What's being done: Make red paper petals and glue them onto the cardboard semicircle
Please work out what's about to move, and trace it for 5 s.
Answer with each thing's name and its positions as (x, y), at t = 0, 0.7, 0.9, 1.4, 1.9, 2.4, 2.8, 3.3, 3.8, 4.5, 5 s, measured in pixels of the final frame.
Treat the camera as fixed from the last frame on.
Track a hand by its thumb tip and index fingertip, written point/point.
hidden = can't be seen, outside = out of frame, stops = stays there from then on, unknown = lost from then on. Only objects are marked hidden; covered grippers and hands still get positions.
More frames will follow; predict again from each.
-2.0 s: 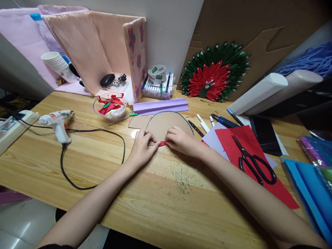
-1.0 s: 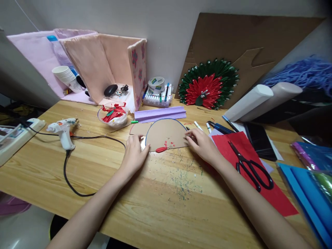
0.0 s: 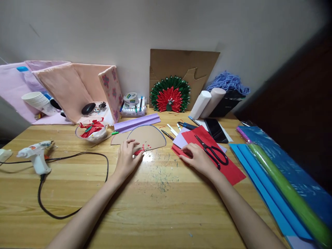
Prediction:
black scissors: (210, 150) (210, 150) (210, 150) (210, 150) (210, 150) hidden hidden hidden (204, 150) (193, 159) (194, 157)
small red crepe paper piece: hidden (192, 140) (193, 139) (194, 142) (196, 141) (196, 141) (196, 140) (195, 143) (193, 126) (180, 113) (187, 120)
left hand: (142, 151)/(140, 145) (187, 136)/(189, 140) (191, 139)/(190, 140) (190, 143)/(193, 140) (196, 141)/(192, 140) (197, 143)/(198, 142) (201, 144)/(196, 136) (202, 147)/(197, 143) (202, 127)/(198, 127) (185, 113)/(183, 115) (191, 121)/(189, 122)
right hand: (182, 154)/(183, 153) (197, 139)/(190, 146) (194, 142)/(194, 141) (198, 140)/(196, 144) (198, 141)/(196, 143) (201, 139)/(200, 143) (201, 140)/(200, 143) (201, 140)/(200, 143) (214, 159)/(216, 154) (205, 150)/(183, 157) (208, 147)/(184, 155)

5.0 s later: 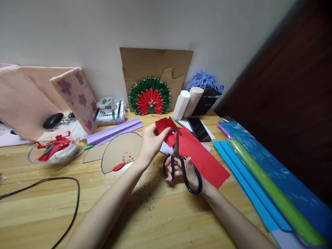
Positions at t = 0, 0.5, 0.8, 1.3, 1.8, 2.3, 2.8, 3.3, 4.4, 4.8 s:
small red crepe paper piece: (165, 127) (164, 127) (164, 127) (162, 128) (164, 128) (167, 127) (171, 129) (172, 130) (176, 134) (172, 132)
left hand: (170, 128)/(168, 129) (169, 129)/(168, 130) (169, 128)/(167, 129) (169, 128)/(165, 128) (173, 137)/(169, 138) (172, 139)/(168, 142) (174, 141)/(167, 145) (171, 139)/(166, 143) (170, 137)/(166, 142) (168, 126)/(166, 132)
right hand: (189, 157)/(167, 166) (190, 158)/(167, 167) (187, 161)/(171, 168) (181, 164)/(171, 169) (181, 162)/(173, 168) (184, 161)/(171, 168) (182, 160)/(171, 167) (183, 159)/(173, 166) (183, 159)/(174, 165) (184, 163)/(171, 167)

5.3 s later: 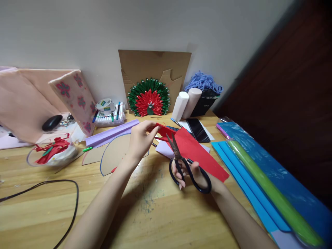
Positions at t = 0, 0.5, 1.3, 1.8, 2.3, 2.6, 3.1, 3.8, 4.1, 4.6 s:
black scissors: (181, 164) (181, 163) (180, 163) (178, 163) (178, 164) (177, 164) (176, 163) stops
small red crepe paper piece: (165, 131) (167, 136) (166, 137) (166, 139) (166, 139) (166, 139) (164, 141) (161, 146) stops
left hand: (158, 127)/(160, 128) (163, 132)/(163, 135) (163, 132)/(161, 135) (164, 136)/(162, 140) (165, 137)/(163, 140) (165, 137)/(163, 141) (164, 138)/(160, 142) (161, 143)/(154, 149) (163, 142)/(156, 147) (166, 142)/(160, 146)
right hand: (197, 164)/(174, 174) (191, 160)/(174, 174) (185, 163)/(177, 171) (185, 164)/(173, 173) (188, 164)/(173, 173) (187, 164)/(173, 173) (179, 167)/(175, 173) (173, 168)/(172, 175) (174, 168)/(172, 173) (177, 166)/(172, 173)

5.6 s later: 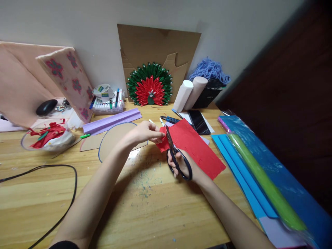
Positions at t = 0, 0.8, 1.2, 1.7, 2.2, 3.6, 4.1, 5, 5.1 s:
black scissors: (174, 153) (189, 142) (188, 139) (190, 142) stops
small red crepe paper piece: (163, 138) (162, 131) (167, 134) (176, 136) (177, 139) (179, 142) (179, 141) (183, 139) (183, 139)
left hand: (166, 137)/(161, 139) (161, 131)/(160, 134) (169, 132)/(164, 138) (179, 135)/(175, 140) (179, 137)/(174, 141) (180, 141)/(180, 140) (181, 141)/(179, 140) (184, 141)/(182, 139) (184, 141)/(182, 139)
right hand: (178, 153)/(169, 161) (184, 140)/(182, 148) (187, 137)/(189, 136) (181, 138)/(183, 137) (181, 139)/(183, 137) (180, 143)/(180, 142) (181, 143)/(181, 141) (184, 142)/(185, 137) (185, 141)/(185, 137)

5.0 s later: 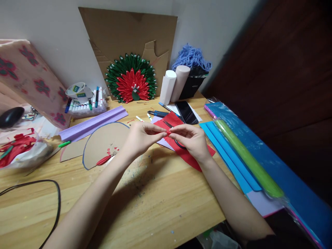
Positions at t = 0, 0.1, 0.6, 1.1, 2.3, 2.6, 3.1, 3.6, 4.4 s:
left hand: (170, 135)/(168, 133) (170, 135)/(168, 133) (169, 134)/(169, 133) (171, 134)/(170, 133) (172, 137)/(172, 134) (170, 139)/(170, 137) (167, 125)/(163, 125) (167, 126)/(163, 136) (165, 128)/(164, 137)

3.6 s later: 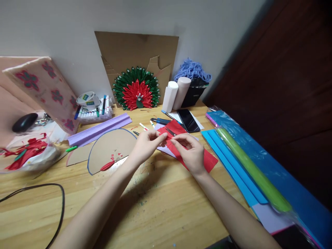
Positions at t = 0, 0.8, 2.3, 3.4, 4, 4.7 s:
small red crepe paper piece: (169, 139) (168, 139) (164, 141) (164, 141) (161, 142) (162, 145)
left hand: (170, 134)/(166, 144) (168, 135)/(167, 144) (168, 140)/(169, 138) (166, 141)/(169, 136) (167, 147)/(169, 139) (163, 145)/(167, 145)

